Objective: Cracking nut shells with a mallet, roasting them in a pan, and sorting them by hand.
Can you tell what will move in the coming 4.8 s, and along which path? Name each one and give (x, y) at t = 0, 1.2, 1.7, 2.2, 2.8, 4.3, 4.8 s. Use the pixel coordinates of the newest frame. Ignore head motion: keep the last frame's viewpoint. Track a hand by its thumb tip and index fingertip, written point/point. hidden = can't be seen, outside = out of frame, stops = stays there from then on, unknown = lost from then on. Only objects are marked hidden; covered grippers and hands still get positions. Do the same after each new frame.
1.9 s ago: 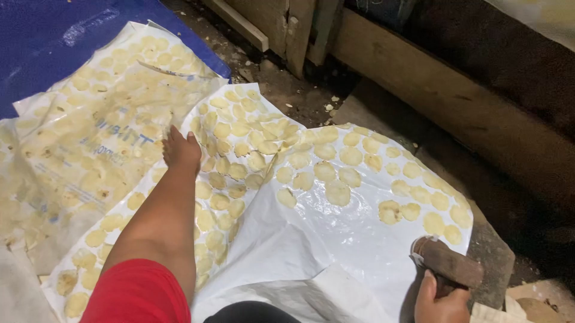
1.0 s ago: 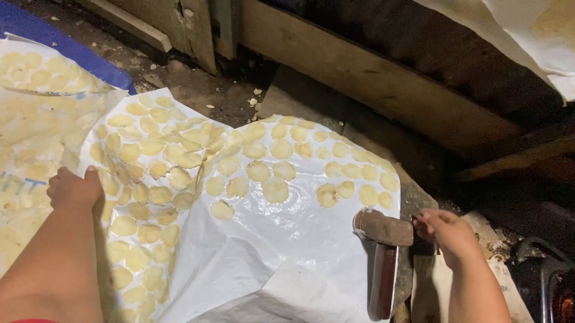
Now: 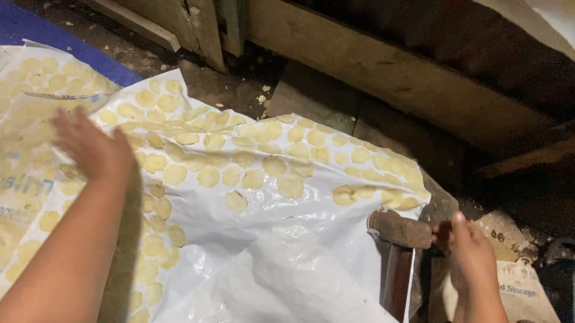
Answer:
brown mallet: (399, 243) (385, 221) (408, 251) stops
white plastic sheet with flattened chips: (229, 206) (210, 222) (243, 220) (410, 315) stops
left hand: (116, 134)/(76, 109) (332, 310)/(342, 289) (304, 174)/(304, 147) outside/(476, 322) outside outside outside
right hand: (461, 216)/(447, 223) (371, 233)/(393, 232) outside outside outside outside outside

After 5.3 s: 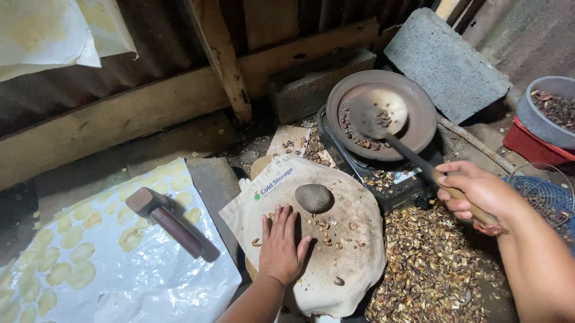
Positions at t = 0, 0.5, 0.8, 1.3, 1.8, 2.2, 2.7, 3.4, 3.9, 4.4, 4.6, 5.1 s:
perforated ladle with wooden handle: (391, 136) (395, 136) (378, 140) (396, 133) (380, 140) (359, 157) (422, 97) (391, 122) (396, 126) (372, 125) stops
rounded grey stone: (314, 197) (314, 197) (314, 197) (314, 197) (314, 197) (314, 197) (314, 197) (314, 197) (314, 197) (315, 199) (324, 212) (307, 219)
left hand: (309, 236)/(293, 212) (281, 246)/(285, 235) (299, 235)/(290, 213) (299, 233)/(281, 208) (301, 234)/(280, 207) (306, 234)/(274, 202) (294, 230)/(287, 215) (288, 232)/(284, 217) (281, 229)/(277, 219) (301, 240)/(292, 231) (287, 238)/(281, 222) (283, 233)/(283, 222)
right hand: (444, 180)/(436, 170) (452, 180)/(444, 171) (446, 184)/(433, 174) (455, 175)/(447, 167) (451, 184)/(439, 175) (448, 223)/(434, 200) (469, 177)/(474, 157) (438, 166)/(431, 163) (427, 179)/(436, 174) (311, 209)/(310, 190) (325, 225)/(325, 202) (308, 227)/(311, 209)

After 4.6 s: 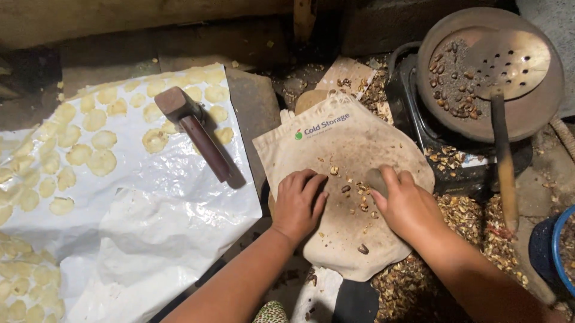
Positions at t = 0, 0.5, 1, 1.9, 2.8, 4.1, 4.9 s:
rounded grey stone: (378, 180) (356, 182) (340, 185) (334, 188) (331, 187) (332, 189) (323, 190)
left hand: (327, 194)/(324, 176) (323, 188)/(327, 176) (326, 187)/(325, 183) (320, 197)/(317, 178) (315, 192)/(317, 180) (319, 190)/(316, 185) (312, 187)/(309, 180)
right hand: (373, 193)/(380, 169) (354, 190)/(361, 171) (339, 200)/(344, 178) (338, 202)/(334, 179) (336, 203)/(333, 178) (335, 205)/(336, 182) (327, 203)/(328, 183)

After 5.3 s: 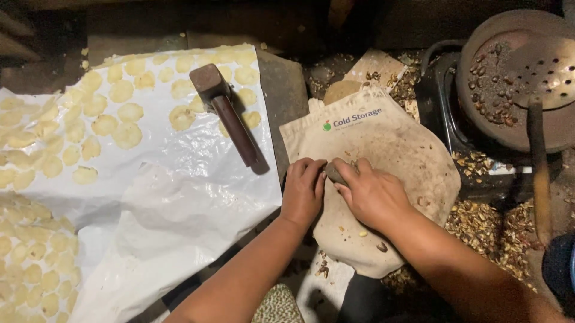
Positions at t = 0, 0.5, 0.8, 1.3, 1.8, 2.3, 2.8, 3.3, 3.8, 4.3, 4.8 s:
rounded grey stone: (337, 172) (341, 173) (329, 168) (338, 168) (388, 169) (384, 166) stops
left hand: (324, 174)/(325, 161) (331, 175)/(326, 171) (324, 178)/(314, 150) (331, 183)/(325, 155) (347, 180)/(343, 173) (369, 173)/(373, 190) unknown
right hand: (340, 188)/(337, 163) (344, 188)/(346, 166) (333, 183)/(330, 159) (339, 179)/(339, 159) (388, 189)/(386, 158) (390, 186)/(393, 173) (494, 132)/(495, 118) (411, 177)/(410, 173) (405, 192)/(406, 190) (360, 223)/(361, 217) (356, 195)/(358, 192)

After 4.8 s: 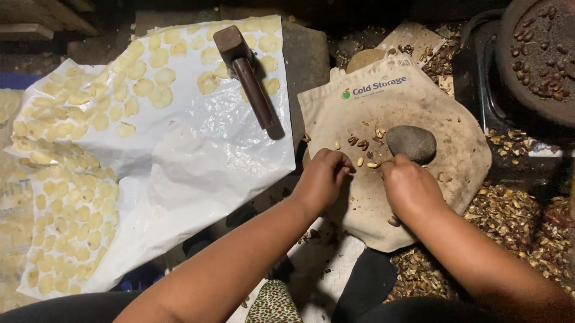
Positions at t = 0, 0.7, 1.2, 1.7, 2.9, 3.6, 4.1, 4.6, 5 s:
brown mallet: (241, 65) (241, 65) (241, 65) (241, 65) (149, 34) outside (173, 32) (125, 4) (171, 60)
handful of shelled nut kernels: (372, 164) (349, 152) (321, 157) (152, 40) (153, 50) hidden hidden hidden (153, 76)
left hand: (347, 171)/(346, 167) (317, 175)/(325, 174) (312, 140)/(332, 141) (164, 37)/(171, 34) (170, 54)/(174, 45) (187, 56)/(192, 53) (160, 65)/(168, 65) (184, 76)/(189, 71) (166, 76)/(170, 67)
right hand: (383, 175)/(386, 173) (353, 154)/(354, 152) (329, 145)/(328, 134) (264, 80)/(285, 67) (180, 43)/(203, 41) outside/(167, 3) (192, 51)/(219, 50) (159, 31)/(186, 38) (197, 79)/(219, 76)

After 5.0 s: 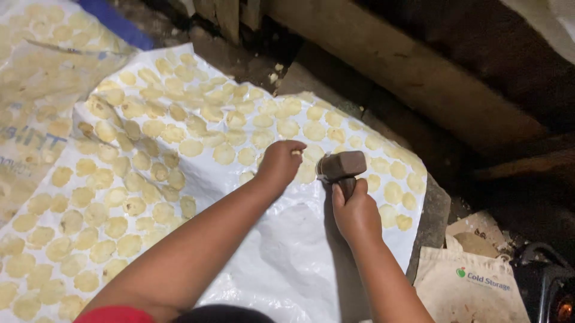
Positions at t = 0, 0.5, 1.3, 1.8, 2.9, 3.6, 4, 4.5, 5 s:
brown mallet: (343, 170) (479, 107) (336, 169) (435, 215) (409, 199) (416, 217) (402, 234) (388, 186) (390, 196)
white plastic sheet with flattened chips: (198, 193) (198, 193) (198, 193) (198, 193) (225, 171) (226, 186) (234, 189) stops
handful of shelled nut kernels: (296, 153) (323, 156) (302, 145) hidden hidden hidden hidden hidden hidden
left hand: (300, 155)/(306, 148) (319, 164)/(320, 159) (303, 144)/(307, 141) (353, 193)/(351, 192) (326, 147)/(311, 115) (342, 278)/(345, 270) (339, 202)/(336, 179) (319, 221)/(318, 187) (321, 295)/(327, 289)
right hand: (338, 187)/(354, 193) (434, 149)/(451, 149) (329, 189)/(347, 191) (419, 232)/(420, 236) (388, 217)/(395, 230) (412, 229)/(424, 239) (384, 246)/(398, 252) (373, 198)/(387, 204) outside

